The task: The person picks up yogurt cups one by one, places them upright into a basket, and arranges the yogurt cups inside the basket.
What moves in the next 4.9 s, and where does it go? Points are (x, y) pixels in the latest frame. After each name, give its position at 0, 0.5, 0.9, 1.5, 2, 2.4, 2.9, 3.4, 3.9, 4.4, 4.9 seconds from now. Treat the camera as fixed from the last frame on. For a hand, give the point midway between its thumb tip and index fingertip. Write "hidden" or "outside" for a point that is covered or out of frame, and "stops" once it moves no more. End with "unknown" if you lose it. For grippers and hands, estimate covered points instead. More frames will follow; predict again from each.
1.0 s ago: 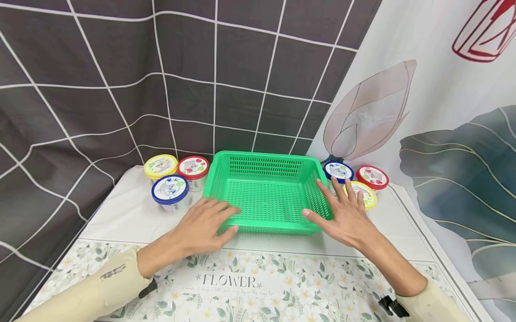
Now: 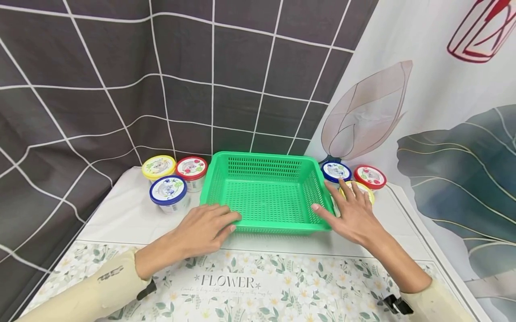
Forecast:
right hand: (324, 194) (334, 192) (339, 189) (350, 186) (351, 185) (351, 185) (353, 187) (352, 189) (351, 190) (353, 192) (356, 193)

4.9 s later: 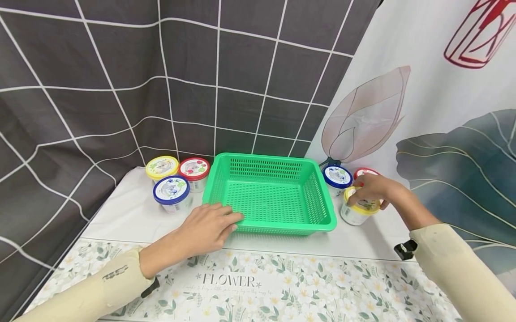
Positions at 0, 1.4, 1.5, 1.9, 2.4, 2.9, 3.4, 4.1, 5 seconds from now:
yogurt cup with yellow lid: (360, 204) (358, 187) (357, 184) (353, 178) (343, 175) (334, 174) (326, 175) (317, 180) (305, 198)
right hand: (356, 194) (354, 177) (354, 175) (350, 169) (341, 167) (333, 166) (323, 169) (314, 175) (300, 197)

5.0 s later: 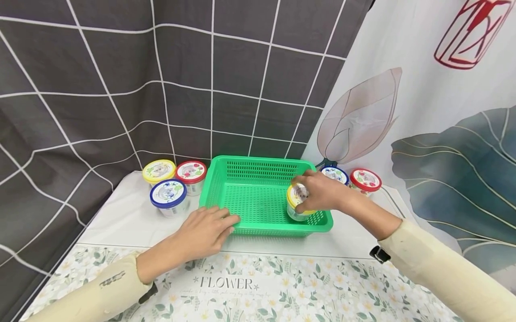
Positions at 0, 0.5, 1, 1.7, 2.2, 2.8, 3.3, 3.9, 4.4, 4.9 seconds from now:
yogurt cup with yellow lid: (302, 199) (298, 205) (298, 207) stops
right hand: (297, 199) (293, 203) (293, 206) (292, 209) (292, 209) (293, 208) (298, 199) (326, 183) (345, 181) (353, 180)

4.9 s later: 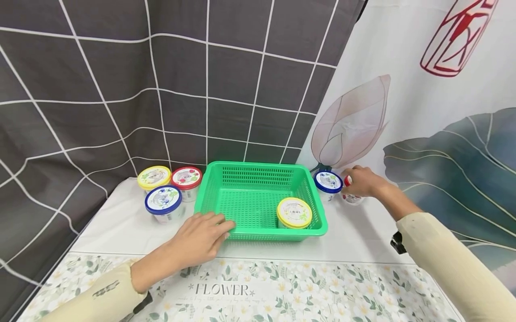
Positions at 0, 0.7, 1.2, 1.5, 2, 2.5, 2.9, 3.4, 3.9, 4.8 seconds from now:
yogurt cup with red lid: (355, 186) (355, 187) (355, 187) (356, 186) (356, 187) (358, 187) (363, 182) (358, 172) (349, 166) (308, 165)
right hand: (347, 184) (355, 182) (354, 182) (354, 181) (353, 182) (355, 181) (360, 175) (354, 166) (345, 161) (304, 161)

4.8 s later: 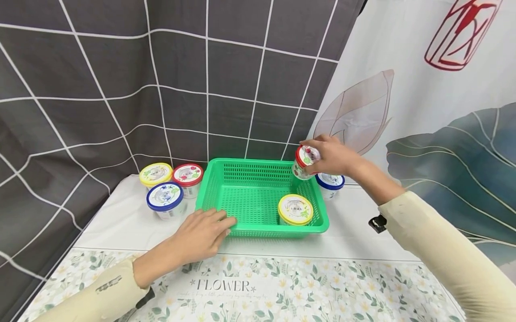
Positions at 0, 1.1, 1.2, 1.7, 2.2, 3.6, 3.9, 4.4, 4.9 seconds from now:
yogurt cup with red lid: (309, 161) (292, 178) (292, 180) (289, 182) stops
right hand: (305, 158) (288, 177) (287, 178) (284, 181) (283, 182) (283, 180) (288, 175) (295, 170) (309, 165)

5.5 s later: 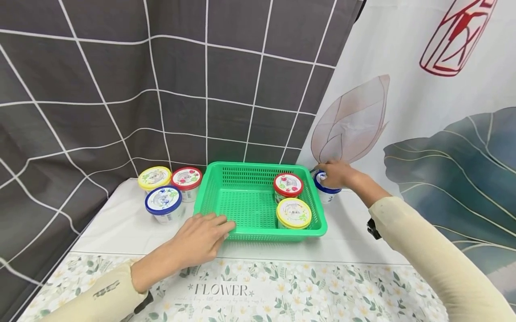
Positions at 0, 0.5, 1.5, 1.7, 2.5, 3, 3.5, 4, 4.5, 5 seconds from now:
yogurt cup with blue lid: (327, 184) (326, 184) (326, 184) (327, 185) (328, 186) (331, 184) (335, 178) (333, 177) (333, 174) (325, 165)
right hand: (322, 174) (323, 181) (322, 180) (322, 180) (323, 181) (326, 181) (331, 173) (329, 172) (329, 169) (322, 160)

